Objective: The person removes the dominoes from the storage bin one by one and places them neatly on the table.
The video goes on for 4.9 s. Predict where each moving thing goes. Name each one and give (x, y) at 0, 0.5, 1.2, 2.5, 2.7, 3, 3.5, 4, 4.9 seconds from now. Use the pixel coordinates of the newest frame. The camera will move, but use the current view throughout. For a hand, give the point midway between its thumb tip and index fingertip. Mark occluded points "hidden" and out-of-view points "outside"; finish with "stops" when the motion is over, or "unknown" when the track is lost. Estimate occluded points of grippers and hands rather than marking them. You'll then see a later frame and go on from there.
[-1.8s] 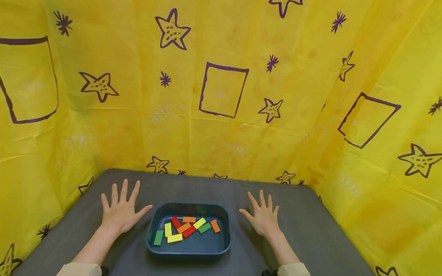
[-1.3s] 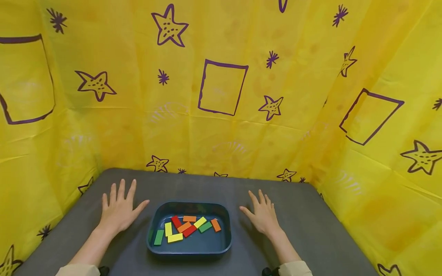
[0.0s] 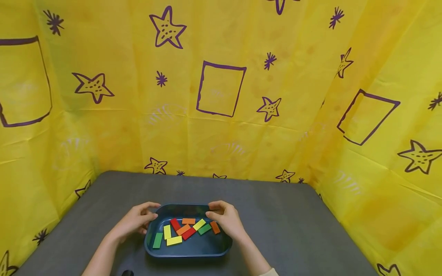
green domino: (204, 229) (204, 229) (204, 229) (200, 230) (198, 228) (198, 225) (203, 209) (221, 194) (240, 194)
right hand: (204, 211) (196, 218) (199, 225) (201, 231) (200, 229) (199, 227) (203, 211) (221, 198) (239, 197)

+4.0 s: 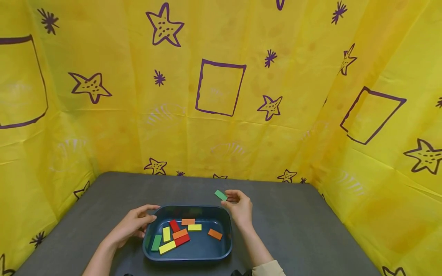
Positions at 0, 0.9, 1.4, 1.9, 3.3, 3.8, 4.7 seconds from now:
green domino: (221, 195) (241, 195) (242, 198) (241, 203) stops
right hand: (221, 199) (239, 198) (240, 201) (240, 206) (239, 206) (235, 201) (206, 200)

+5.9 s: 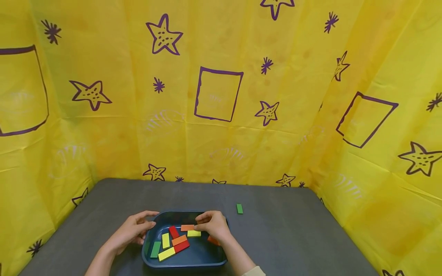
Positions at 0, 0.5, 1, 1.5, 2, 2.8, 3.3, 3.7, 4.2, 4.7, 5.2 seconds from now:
yellow domino: (194, 233) (194, 233) (194, 233) (194, 234) (193, 233) (194, 222) (201, 216) (207, 208) (228, 195) (242, 194) (247, 198)
right hand: (191, 227) (192, 233) (194, 238) (194, 239) (193, 236) (194, 225) (201, 217) (208, 209) (229, 198) (243, 198) (248, 203)

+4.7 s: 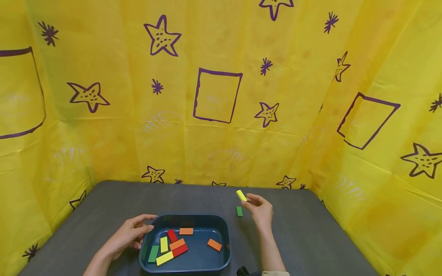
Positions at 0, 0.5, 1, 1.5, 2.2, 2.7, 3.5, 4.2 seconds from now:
yellow domino: (242, 196) (247, 201) (248, 207) (248, 212) stops
right hand: (242, 200) (248, 206) (248, 212) (247, 216) (246, 216) (246, 215) (243, 210) (214, 207)

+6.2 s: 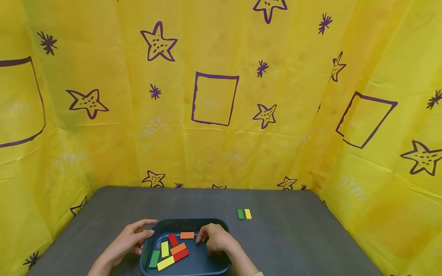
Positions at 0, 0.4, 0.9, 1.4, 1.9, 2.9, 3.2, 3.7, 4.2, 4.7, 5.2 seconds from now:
orange domino: (212, 247) (209, 246) (206, 245) (205, 236) (207, 226) (232, 204) (240, 199) (254, 203) (256, 212) stops
right hand: (203, 250) (197, 246) (193, 235) (196, 227) (202, 217) (233, 200) (242, 198) (256, 202) (257, 210) (255, 217) (254, 217)

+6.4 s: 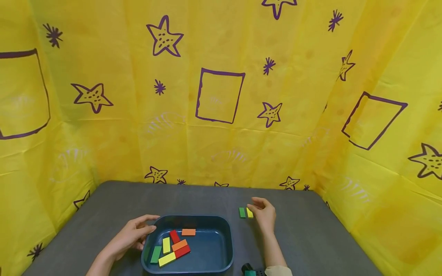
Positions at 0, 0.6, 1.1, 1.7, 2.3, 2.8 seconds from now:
right hand: (248, 204) (221, 206) (198, 222) (182, 240) (182, 254) (184, 256)

